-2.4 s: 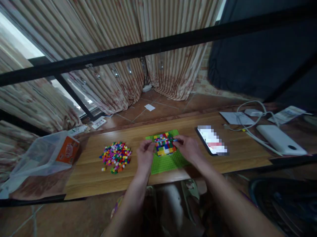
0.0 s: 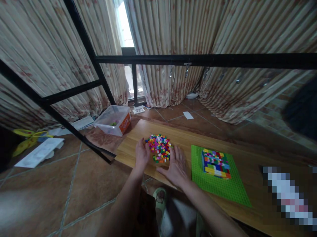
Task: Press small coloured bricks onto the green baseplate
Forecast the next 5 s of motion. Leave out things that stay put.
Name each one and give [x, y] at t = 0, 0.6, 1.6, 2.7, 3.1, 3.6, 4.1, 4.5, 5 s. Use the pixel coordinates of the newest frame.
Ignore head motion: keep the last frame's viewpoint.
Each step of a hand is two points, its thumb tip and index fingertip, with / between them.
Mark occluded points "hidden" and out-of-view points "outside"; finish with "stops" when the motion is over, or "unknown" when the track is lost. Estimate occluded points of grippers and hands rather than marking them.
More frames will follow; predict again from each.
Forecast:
pile of small coloured bricks: [159, 148] [159, 142] [159, 141] [162, 148] [163, 148] [164, 152] [163, 149] stops
small white brick: hidden hidden hidden hidden hidden hidden hidden [211, 160] [234, 163]
left hand: [147, 145]/[146, 139] [156, 145]/[157, 140] [160, 148]/[162, 143] [150, 143]/[152, 138] [148, 139]/[148, 136] [161, 133]/[166, 134] [167, 133]/[169, 133] [213, 164]/[214, 161] [214, 161]/[217, 161]
right hand: [158, 167]/[170, 146] [161, 155]/[162, 145] [164, 152]/[163, 149] [160, 139]/[159, 139] [163, 143]/[162, 143] [162, 144]/[162, 145] [175, 141]/[173, 142] [216, 157]/[214, 165] [243, 165]/[237, 164]

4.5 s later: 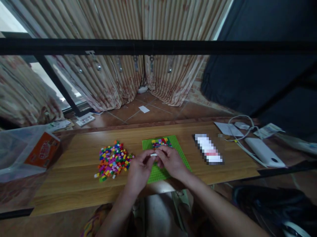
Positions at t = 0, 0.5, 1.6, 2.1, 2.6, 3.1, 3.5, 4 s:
small white brick: [154, 155] [173, 147] [166, 150] hidden hidden hidden hidden hidden
left hand: [156, 158]/[158, 153] [159, 152]/[162, 151] [160, 149]/[155, 142] [161, 150]/[156, 142] [115, 140]/[114, 139] [53, 160]/[52, 159] [47, 163]/[47, 160] [48, 163]/[47, 161]
right hand: [156, 150]/[157, 158] [178, 146]/[175, 147] [169, 147]/[170, 146] [168, 148]/[169, 146] [167, 140]/[167, 141] [123, 165]/[120, 165] [104, 173]/[99, 174] [115, 170]/[110, 169]

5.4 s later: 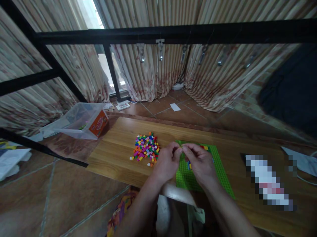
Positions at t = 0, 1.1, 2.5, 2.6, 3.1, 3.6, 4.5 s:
left hand: [183, 149]/[183, 154] [163, 147]/[163, 145] [195, 155]/[189, 149] [184, 148]/[181, 146] [150, 138]/[149, 136] [152, 139]/[151, 138] [185, 155]/[182, 148]
right hand: [182, 146]/[181, 148] [204, 159]/[202, 159] [201, 156]/[202, 155] [203, 155]/[203, 155] [206, 152]/[205, 152] [207, 152]/[207, 151] [187, 152]/[184, 154]

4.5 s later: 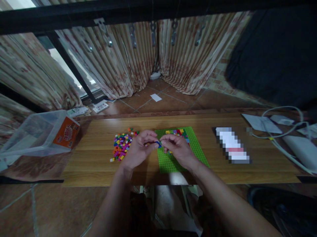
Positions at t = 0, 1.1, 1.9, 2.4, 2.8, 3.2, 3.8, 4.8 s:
small blue brick: [159, 144] [173, 143] [172, 142] [172, 143] [171, 143] [171, 144] hidden hidden
left hand: [159, 145]/[156, 138] [172, 142]/[172, 144] [169, 141]/[170, 146] [170, 143]/[170, 147] [170, 142]/[169, 146] [169, 142]/[169, 147] [170, 142]/[170, 145] [127, 134]/[130, 131]
right hand: [161, 141]/[160, 143] [174, 145]/[171, 143] [176, 141]/[176, 141] stops

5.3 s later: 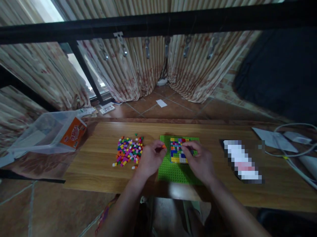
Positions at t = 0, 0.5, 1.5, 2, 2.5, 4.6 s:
small orange brick: [164, 147] [175, 159] [172, 155] [171, 153] [172, 152] hidden
left hand: [166, 150]/[166, 149] [176, 160]/[175, 161] [169, 155]/[172, 158] [169, 155]/[173, 158] [170, 152]/[173, 158] [132, 147]/[137, 145]
right hand: [184, 147]/[182, 148] [176, 161]/[173, 161] [177, 156]/[173, 157] [175, 156]/[171, 155] [176, 155]/[171, 154] [180, 149]/[182, 144]

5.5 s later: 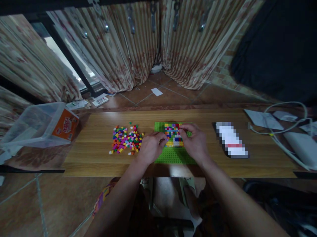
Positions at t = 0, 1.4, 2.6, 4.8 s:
left hand: [166, 141]/[167, 141] [166, 140]/[166, 142] [166, 139]/[167, 141] [120, 124]/[126, 122]
right hand: [181, 130]/[179, 129] [169, 137]/[171, 132] [172, 138]/[171, 131] [127, 137]/[127, 139]

